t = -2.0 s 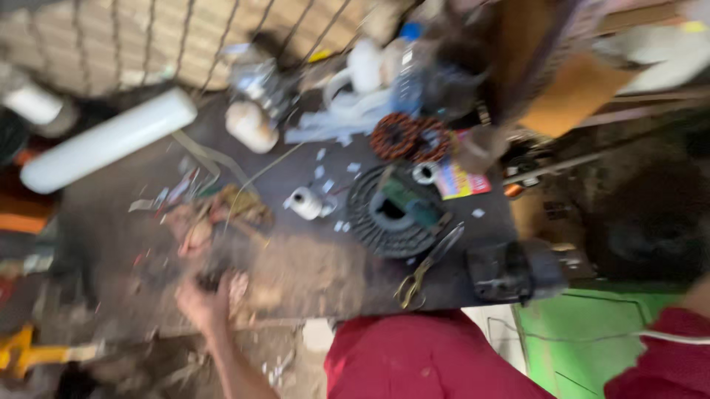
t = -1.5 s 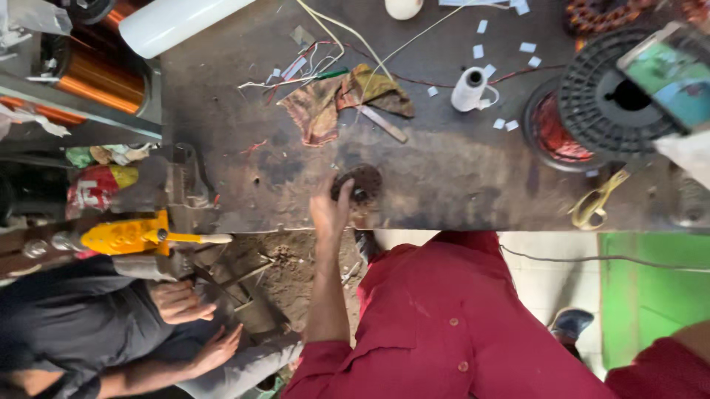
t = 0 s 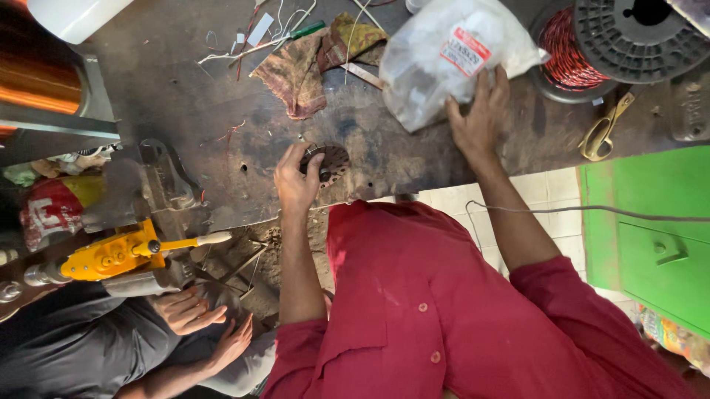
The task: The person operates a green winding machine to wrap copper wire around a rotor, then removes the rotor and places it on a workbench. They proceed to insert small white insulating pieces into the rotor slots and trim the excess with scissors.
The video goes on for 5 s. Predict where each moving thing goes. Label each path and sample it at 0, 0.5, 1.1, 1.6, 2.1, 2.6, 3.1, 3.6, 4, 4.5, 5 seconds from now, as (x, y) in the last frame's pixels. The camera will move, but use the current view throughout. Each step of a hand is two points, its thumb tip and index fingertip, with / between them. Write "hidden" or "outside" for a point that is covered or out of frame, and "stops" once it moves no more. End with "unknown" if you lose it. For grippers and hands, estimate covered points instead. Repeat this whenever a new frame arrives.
white plastic bag with red label: (453, 60) (416, 48) (434, 51) (458, 11) (428, 35) (416, 47) stops
dark slotted rotor with shaft: (325, 165) (322, 165) (320, 166) (324, 165) (323, 165) (322, 165) (326, 162) (327, 158) (329, 158) (348, 159) (349, 160)
bunch of small white insulating pieces: hidden hidden hidden hidden (441, 75) (459, 97) (456, 108) stops
left hand: (319, 155)/(311, 145) (316, 157)/(308, 147) (315, 158)/(307, 148) (320, 157)/(311, 147) (318, 155)/(310, 145) (319, 155)/(311, 147) (322, 153)/(314, 143) (327, 148)/(317, 145) (332, 146)/(322, 141) (346, 150)/(338, 148) (348, 151)/(341, 145)
right hand: (450, 101)/(486, 68) (425, 92)/(428, 80) (464, 71)/(461, 68) (454, 33)/(465, 29) (432, 73)/(433, 56) (449, 96)/(448, 85) (470, 117)/(462, 93) (520, 92)/(531, 75) (555, 97)/(569, 84) (468, 110)/(469, 98) (464, 108)/(466, 100)

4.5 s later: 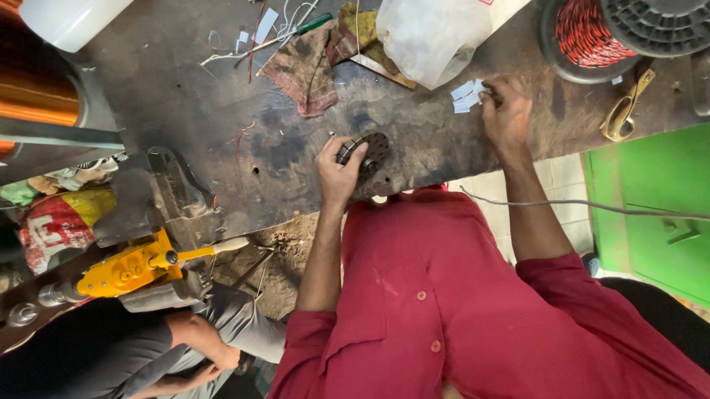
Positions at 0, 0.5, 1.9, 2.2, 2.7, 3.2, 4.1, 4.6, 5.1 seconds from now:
dark slotted rotor with shaft: (365, 153) (366, 154) (362, 151) (361, 148) (364, 148) (362, 146) (378, 158) (381, 160) (383, 164)
left hand: (362, 143)/(354, 143) (365, 144)/(357, 139) (354, 151)/(350, 125) (356, 151)/(348, 125) (356, 153)/(347, 125) (356, 151)/(345, 123) (384, 160)/(359, 142) (388, 162)/(363, 141) (389, 166)/(362, 143)
right hand: (484, 95)/(485, 82) (479, 93)/(481, 85) (377, 143)/(379, 143) (373, 142)/(375, 141) (372, 148)/(371, 139) (372, 140)/(378, 114) (394, 151)/(388, 137) (399, 152)/(392, 139) (402, 155)/(394, 142)

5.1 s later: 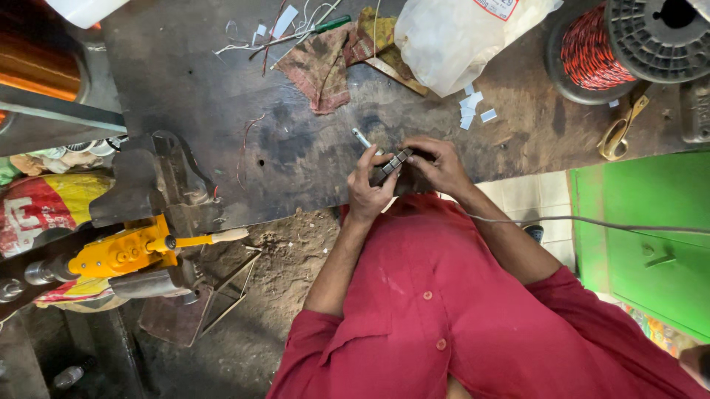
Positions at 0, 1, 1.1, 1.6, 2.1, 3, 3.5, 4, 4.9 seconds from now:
dark slotted rotor with shaft: (392, 166) (379, 138) (378, 139) (383, 144) (383, 144) (385, 142) (374, 143) (375, 141) (384, 140)
small white insulating piece: (488, 115) (488, 115) (488, 115) hidden hidden (386, 135) (379, 140) (379, 137) hidden
left hand: (398, 168)/(374, 144) (382, 144)/(361, 113) (383, 144)/(361, 113) (383, 138)/(361, 111) (387, 130)/(374, 114) (371, 139)/(378, 129) (370, 140)/(362, 120) stops
right hand: (410, 159)/(404, 146) (388, 137)/(387, 115) (395, 138)/(394, 113) (461, 177)/(479, 144) (457, 182)/(452, 171) (391, 136)/(392, 136) (387, 140)/(388, 140) (383, 143)/(385, 137) (383, 143)/(384, 119)

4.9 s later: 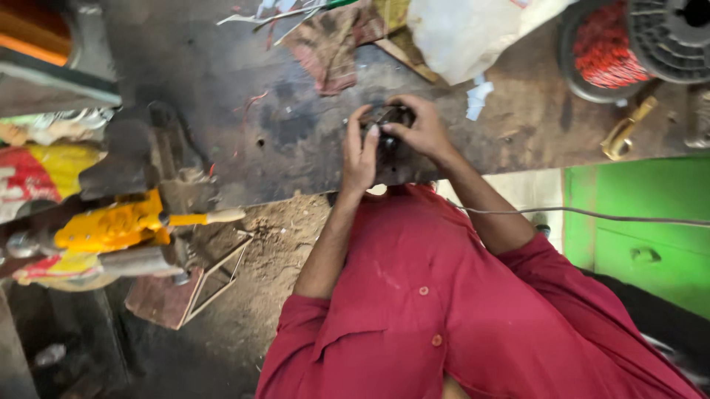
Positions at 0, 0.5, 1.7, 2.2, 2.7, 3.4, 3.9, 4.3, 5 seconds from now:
dark slotted rotor with shaft: (388, 125) (386, 128) (388, 148) (408, 164) (412, 168) (380, 136) (386, 133) (388, 133) (385, 127)
small white insulating piece: hidden hidden hidden hidden hidden hidden hidden (487, 94) (391, 128)
left hand: (375, 128)/(370, 106) (373, 129)/(366, 107) (386, 157)/(370, 128) (414, 178)/(401, 165) (413, 167)/(397, 148) (382, 139)/(358, 108) (386, 127)/(369, 105) (389, 124)/(379, 98) (374, 131)/(380, 118)
right hand: (387, 128)/(390, 104) (385, 131)/(389, 110) (400, 146)/(398, 131) (425, 165)/(424, 159) (427, 157)/(422, 148) (394, 135)/(394, 115) (483, 97)/(488, 80) (481, 96)/(488, 91) (395, 135)/(396, 125)

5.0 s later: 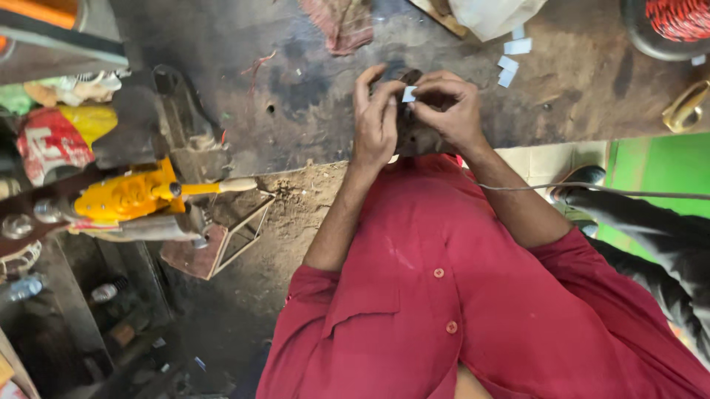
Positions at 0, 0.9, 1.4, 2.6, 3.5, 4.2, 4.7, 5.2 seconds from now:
small white insulating piece: hidden hidden hidden (520, 45) (526, 55) (413, 90) (405, 90) hidden
left hand: (389, 98)/(396, 84) (393, 96)/(385, 67) (394, 97)/(385, 67) (405, 89)/(386, 68) (404, 93)/(385, 73) (392, 96)/(393, 78) (391, 96)/(386, 68) (392, 96)/(385, 69)
right hand: (413, 103)/(415, 91) (406, 97)/(410, 93) (407, 92)/(417, 71) (528, 47)/(525, 33) (531, 46)/(535, 38) (420, 100)/(422, 88) (410, 91)/(411, 91) (410, 98)/(410, 91)

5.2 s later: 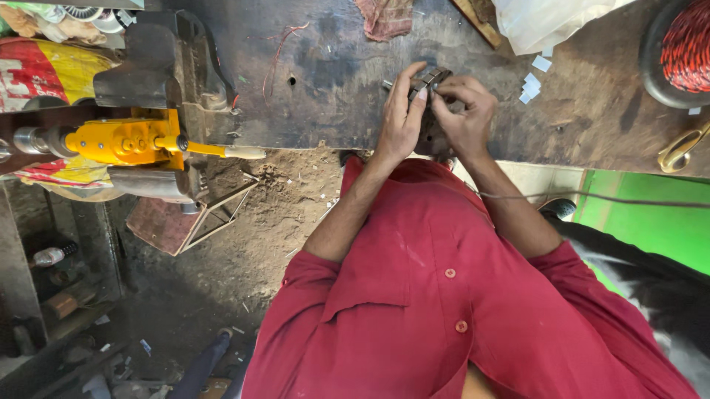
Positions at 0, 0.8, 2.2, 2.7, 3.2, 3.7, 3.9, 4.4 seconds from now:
dark slotted rotor with shaft: (430, 89) (428, 92) (444, 141) (431, 118) (428, 106) (434, 108) (436, 98) (440, 96)
small white insulating piece: (541, 63) (541, 63) (541, 63) (541, 63) (537, 68) (533, 72) (480, 90) (449, 91)
left hand: (422, 91)/(420, 63) (418, 98)/(413, 68) (446, 156)/(436, 135) (436, 121)/(414, 83) (432, 104)/(409, 63) (441, 96)/(436, 71) (434, 89)/(431, 77) (428, 92)/(441, 76)
right hand: (438, 97)/(440, 90) (429, 100)/(434, 74) (461, 146)/(461, 136) (452, 113)/(449, 100) (522, 77)/(524, 63) (536, 71)/(533, 59) (487, 94)/(491, 80) (456, 91)/(452, 88)

